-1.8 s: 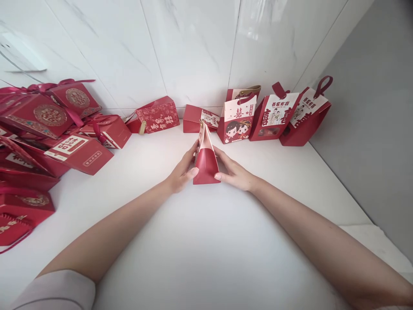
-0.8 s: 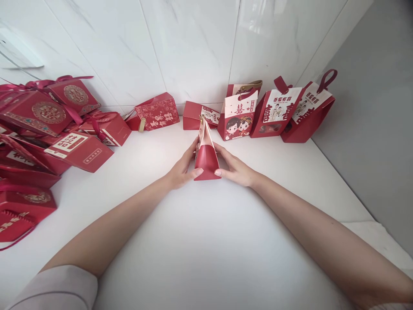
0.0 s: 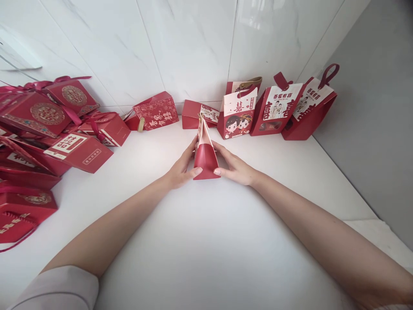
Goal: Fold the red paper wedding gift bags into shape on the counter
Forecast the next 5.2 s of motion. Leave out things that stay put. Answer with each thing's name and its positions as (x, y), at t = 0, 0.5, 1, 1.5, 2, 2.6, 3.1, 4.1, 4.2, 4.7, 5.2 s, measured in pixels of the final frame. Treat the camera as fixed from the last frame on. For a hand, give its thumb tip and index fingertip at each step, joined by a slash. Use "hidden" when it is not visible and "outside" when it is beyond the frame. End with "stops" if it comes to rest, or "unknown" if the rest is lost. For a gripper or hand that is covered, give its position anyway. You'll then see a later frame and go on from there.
left hand: (201, 171)/(201, 137) (202, 171)/(202, 138) (202, 171)/(202, 137) (201, 171)/(201, 137) (201, 170)/(201, 136) (201, 171)/(201, 136) (201, 171)/(202, 137) (202, 181)/(188, 134) (202, 183)/(186, 134) (207, 178)/(187, 135) (207, 178)/(192, 135)

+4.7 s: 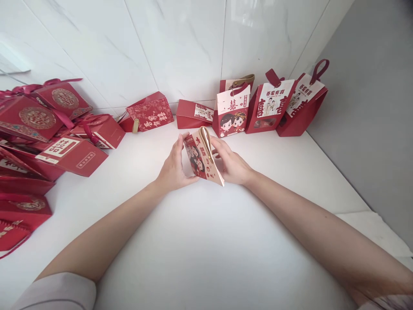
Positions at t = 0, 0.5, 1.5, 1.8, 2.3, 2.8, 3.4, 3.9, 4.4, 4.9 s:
red wedding gift bag with cartoon couple and gold handle: (203, 156) (206, 156) (202, 144) stops
left hand: (203, 178)/(180, 136) (203, 177)/(186, 135) stops
right hand: (206, 174)/(205, 136) (206, 173)/(205, 138) (209, 168)/(204, 144) (209, 167)/(204, 145) (209, 168)/(204, 147) stops

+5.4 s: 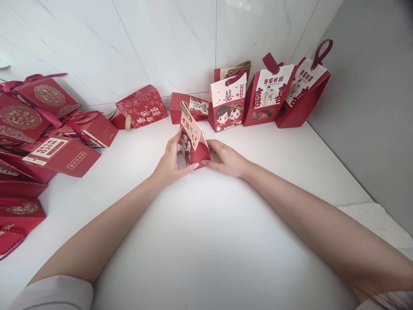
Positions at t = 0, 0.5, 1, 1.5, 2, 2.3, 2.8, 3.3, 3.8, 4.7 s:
red wedding gift bag with cartoon couple and gold handle: (194, 139) (194, 139) (202, 155) (187, 138) (184, 141) (188, 150) (191, 145) (197, 150) (197, 151) (190, 143)
left hand: (198, 167)/(182, 128) (198, 169)/(180, 127) (201, 173)/(177, 143) (192, 173)/(166, 130) (160, 149)/(189, 136) (175, 163)/(189, 136) (178, 146)/(177, 133) (175, 139)/(172, 131) (180, 151)/(172, 129) (173, 143)/(169, 125)
right hand: (202, 162)/(199, 143) (202, 163)/(198, 144) (204, 165)/(201, 131) (200, 173)/(203, 124) (203, 167)/(200, 129) (203, 170)/(197, 133) (201, 166)/(208, 119) (204, 152)/(209, 127) (204, 155)/(205, 132) (201, 161)/(207, 125)

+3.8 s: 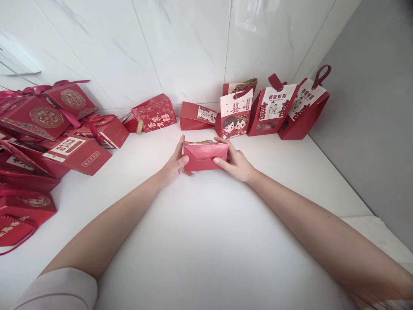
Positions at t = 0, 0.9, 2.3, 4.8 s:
red wedding gift bag with cartoon couple and gold handle: (205, 156) (199, 148) (204, 139) (185, 138)
left hand: (190, 155)/(182, 134) (184, 147)/(179, 131) (191, 148)/(198, 145) (166, 144)/(189, 138)

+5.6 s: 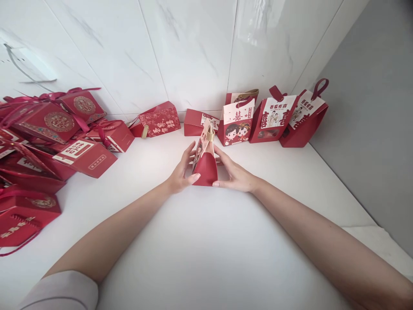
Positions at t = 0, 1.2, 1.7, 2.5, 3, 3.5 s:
red wedding gift bag with cartoon couple and gold handle: (205, 159) (218, 168) (217, 166) (207, 152) (203, 153) (203, 152)
left hand: (200, 176)/(196, 142) (205, 186)/(203, 154) (207, 187)/(202, 152) (207, 183)/(194, 142) (203, 174)/(190, 140) (203, 173)/(191, 140)

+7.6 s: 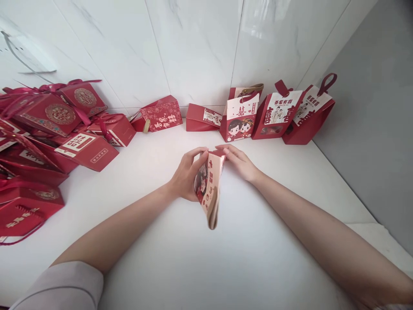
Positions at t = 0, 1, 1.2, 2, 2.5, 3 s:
red wedding gift bag with cartoon couple and gold handle: (210, 183) (200, 162) (198, 159) (207, 156) stops
right hand: (222, 151)/(215, 149) (221, 169)/(211, 149) (216, 172)/(208, 150) (222, 158)/(209, 148) (220, 160)/(209, 147) (218, 162)/(210, 147)

